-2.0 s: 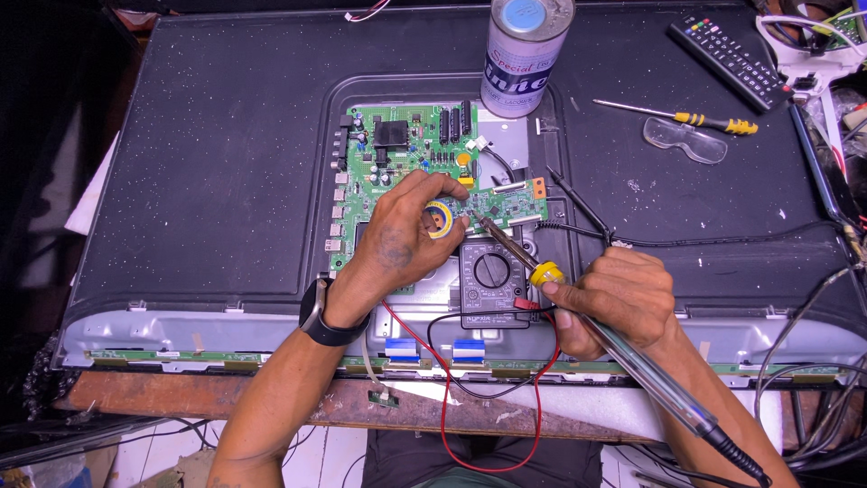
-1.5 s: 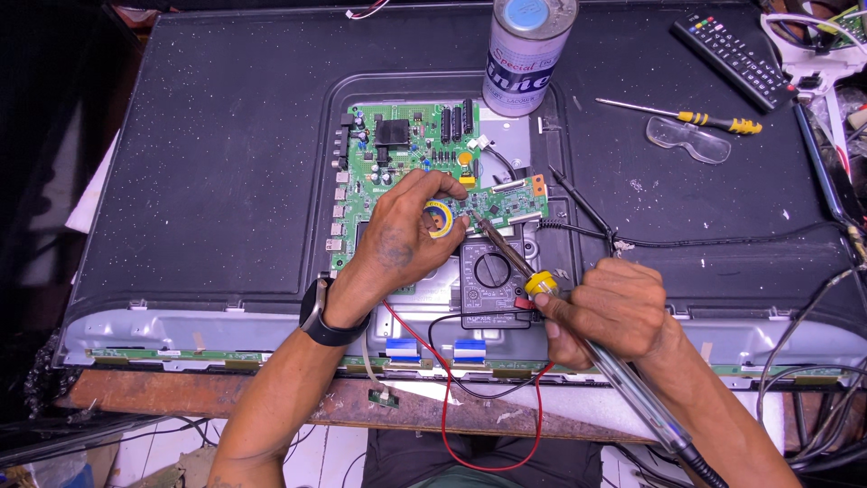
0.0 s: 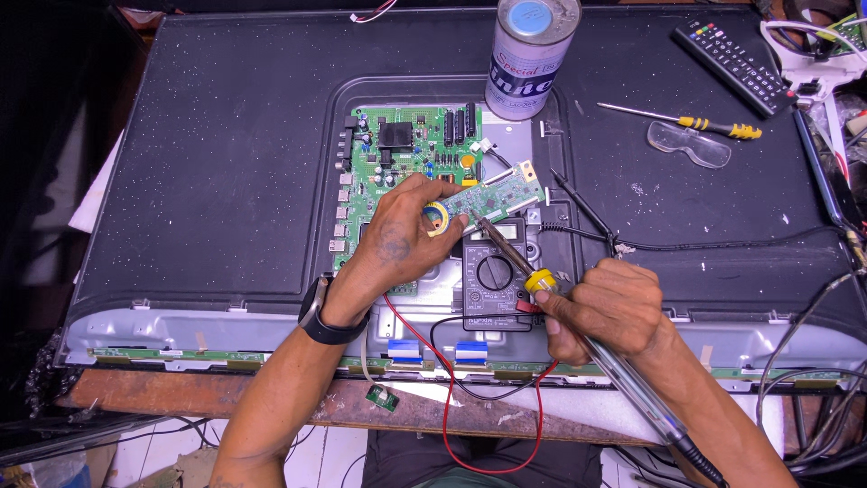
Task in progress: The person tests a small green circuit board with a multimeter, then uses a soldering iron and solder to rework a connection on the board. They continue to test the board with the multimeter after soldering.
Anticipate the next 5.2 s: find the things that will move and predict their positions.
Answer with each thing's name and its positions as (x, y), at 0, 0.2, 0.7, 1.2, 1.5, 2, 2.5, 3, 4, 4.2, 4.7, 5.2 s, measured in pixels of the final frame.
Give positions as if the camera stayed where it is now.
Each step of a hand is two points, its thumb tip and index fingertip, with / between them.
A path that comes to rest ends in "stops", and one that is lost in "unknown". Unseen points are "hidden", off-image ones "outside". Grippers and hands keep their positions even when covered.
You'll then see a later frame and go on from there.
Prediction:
soldering iron with green handle and yellow collar: (569, 314) (569, 314) (569, 315) (621, 281) (640, 243) (600, 264) (538, 304) (503, 351) (499, 363) (499, 371) (712, 327) (689, 283)
small narrow green circuit board: (492, 201) (493, 201) (493, 201) (492, 201) (493, 205) (429, 157) (430, 165) (429, 167) (437, 172) stops
yellow and blue solder spool: (432, 218) (433, 219) (433, 218) (432, 217) (431, 217) (364, 177) (372, 179) (372, 180) (382, 182) (381, 182) (374, 180) (373, 182)
left hand: (459, 218)/(460, 191) (461, 217)/(462, 189) (461, 219)/(462, 190) (462, 219)/(465, 186) (457, 218)/(464, 188) (393, 165)/(400, 153) (393, 176)/(402, 163) (391, 173)/(401, 161) (404, 174)/(407, 168) stops
right hand: (553, 316)/(539, 302) (551, 314)/(540, 301) (552, 316)/(539, 304) (614, 278)/(602, 268) (637, 233)/(617, 226) (596, 257)/(580, 243) (522, 299)/(515, 282) (487, 351)/(477, 345) (485, 362)/(472, 346) (489, 367)/(470, 352) (687, 329)/(687, 300) (665, 270)/(657, 255)

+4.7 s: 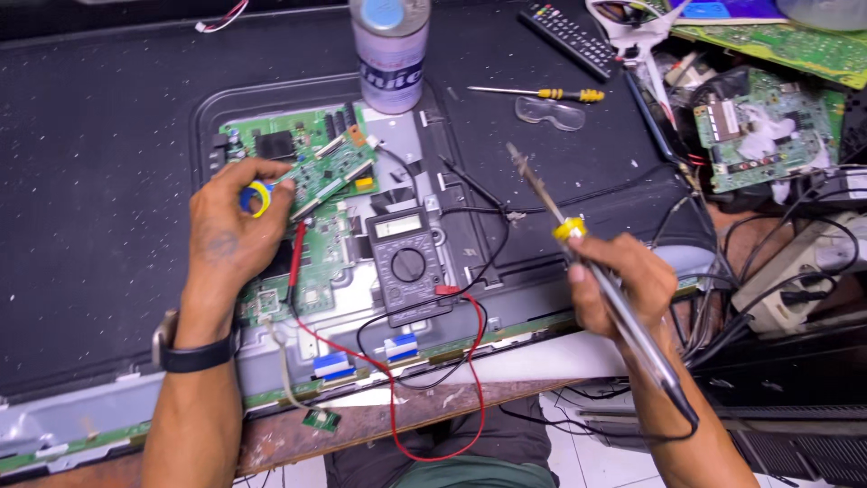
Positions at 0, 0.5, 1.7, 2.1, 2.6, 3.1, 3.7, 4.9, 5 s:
soldering iron with green handle and yellow collar: (591, 264) (567, 231) (563, 257) (571, 263) (576, 246) (587, 249) (603, 245) (540, 177) (536, 176)
right hand: (573, 272)/(568, 246) (547, 225)/(538, 213) (546, 251)/(533, 246) (555, 258)/(541, 254) (558, 244)/(554, 224) (567, 246)/(557, 234) (582, 237)/(572, 220) (512, 203)/(510, 191) (515, 203)/(512, 195)

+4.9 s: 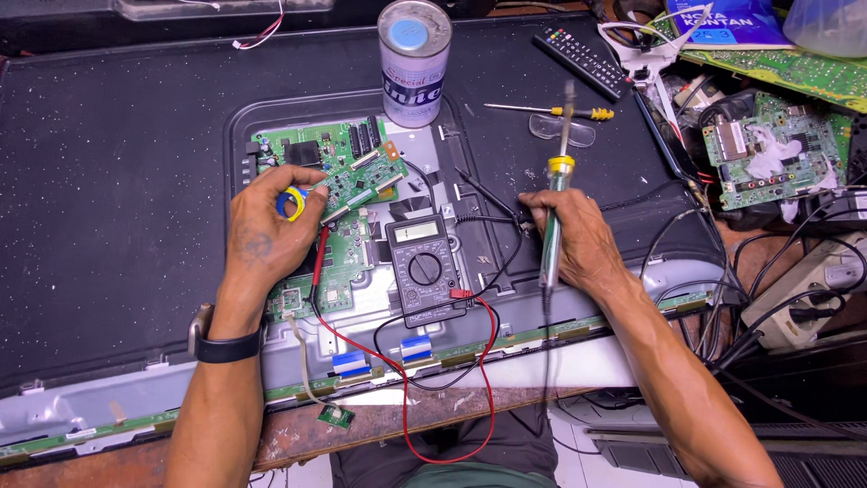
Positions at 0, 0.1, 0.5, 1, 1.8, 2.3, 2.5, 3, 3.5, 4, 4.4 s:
soldering iron with green handle and yellow collar: (558, 190) (555, 189) (544, 188) (589, 175) (564, 176) (343, 233) (344, 236) (341, 236) (341, 237) (449, 211) (574, 180)
small narrow green circuit board: (358, 183) (356, 184) (356, 183) (358, 183) (337, 173) (310, 165) (310, 169) (309, 171) (309, 171) (314, 168) (338, 174)
yellow and blue solder spool: (290, 203) (289, 203) (290, 204) (291, 204) (275, 199) (261, 192) (265, 192) (267, 192) (267, 192) (269, 193) (276, 198)
left hand: (321, 191)/(325, 178) (319, 190)/(324, 176) (319, 191)/(323, 178) (319, 191)/(323, 177) (297, 182)/(301, 172) (274, 177)/(280, 169) (279, 181)/(281, 169) (280, 180)/(277, 168) (280, 181)/(279, 170) (283, 180)/(286, 170) (301, 181)/(308, 174)
right hand: (530, 214)/(529, 202) (533, 213)/(530, 206) (525, 212)/(523, 209) (550, 198)/(568, 187) (503, 209)/(540, 203) (338, 278)/(338, 264) (332, 278)/(338, 258) (333, 278)/(336, 263) (334, 277)/(334, 265) (421, 264)/(436, 244) (550, 217)/(548, 169)

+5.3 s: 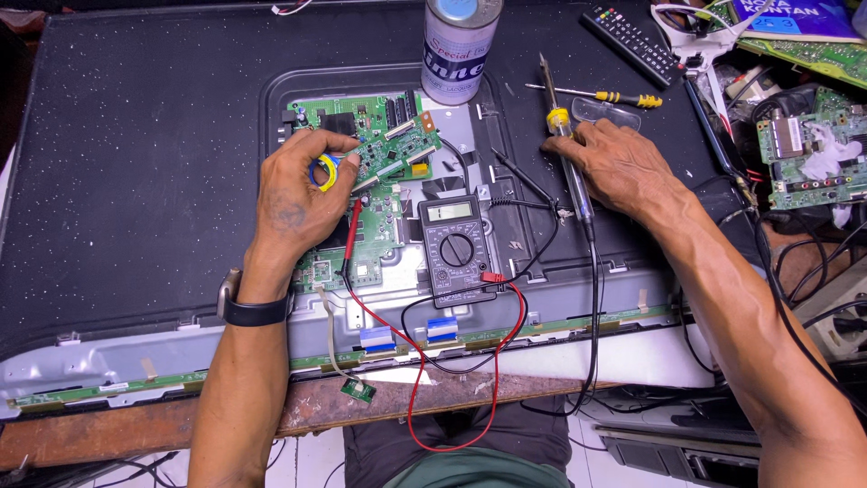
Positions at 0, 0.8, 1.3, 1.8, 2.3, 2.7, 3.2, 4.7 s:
small narrow green circuit board: (393, 153) (388, 154) (385, 153) (384, 154) (384, 154) (383, 155) (386, 156) (458, 223)
yellow and blue solder spool: (322, 172) (326, 173) (325, 172) (325, 172) (325, 172) (326, 172) (326, 173) (393, 209)
left hand: (352, 158)/(357, 147) (349, 156)/(352, 151) (347, 157)/(351, 150) (347, 158)/(350, 152) (347, 158)/(351, 153) (347, 158)/(350, 152) (348, 159)/(351, 153) (423, 213)/(433, 199)
right hand: (584, 161)/(552, 144) (517, 215)/(507, 180) (394, 277)/(367, 252) (387, 275)/(359, 249) (396, 269)/(364, 251) (380, 254)/(368, 249) (402, 226)/(413, 212) (538, 196)/(533, 182)

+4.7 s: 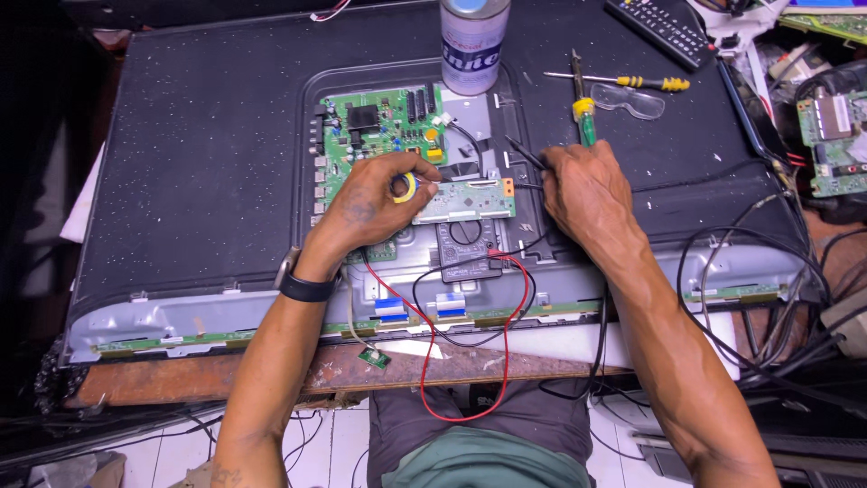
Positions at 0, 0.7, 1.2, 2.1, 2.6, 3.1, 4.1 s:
small narrow green circuit board: (463, 201) (437, 188) (446, 188) stops
yellow and blue solder spool: (402, 187) (381, 185) (388, 190) stops
black multimeter probe: (528, 155) (460, 128) (468, 195) (466, 203) (468, 201) stops
left hand: (430, 191)/(439, 178) (411, 182)/(418, 172) (417, 184)/(424, 173) stops
right hand: (552, 180)/(548, 166) (465, 178)/(464, 158) (459, 196)/(451, 198) (451, 208)/(453, 211) stops

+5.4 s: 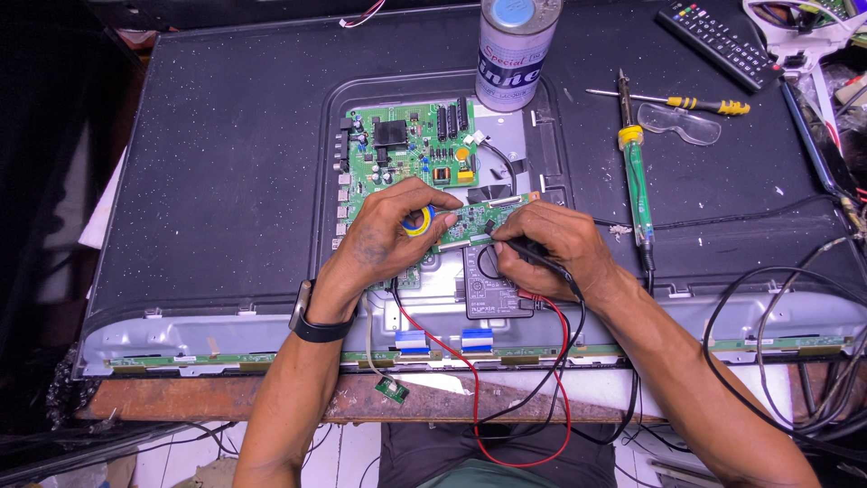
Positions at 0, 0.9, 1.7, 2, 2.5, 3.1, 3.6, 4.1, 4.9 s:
yellow and blue solder spool: (416, 221) (405, 217) (360, 233) (369, 251) (371, 254) (371, 262) (359, 282) (321, 291) (356, 299)
black multimeter probe: (530, 252) (528, 233) (522, 241) (470, 263) (458, 263) (515, 268) (563, 311) (510, 295) (439, 285)
red multimeter probe: hidden hidden (389, 252) (390, 245) (397, 243) (399, 242) (382, 262) (344, 284) (376, 284)
left hand: (450, 216)/(461, 204) (435, 209)/(444, 199) (375, 242)/(390, 227) (378, 261)/(396, 247) (387, 260)/(401, 254) (424, 269)/(405, 255) (394, 267)/(397, 245) (350, 272)/(357, 254) (387, 282)/(393, 264)
right hand: (491, 242)/(493, 244) (499, 223)/(493, 214) (488, 224)/(484, 215) (439, 259)/(430, 246) (432, 263)/(421, 250) (506, 273)/(501, 243) (543, 298)/(530, 280) (493, 291)/(478, 269) (426, 280)/(413, 268)

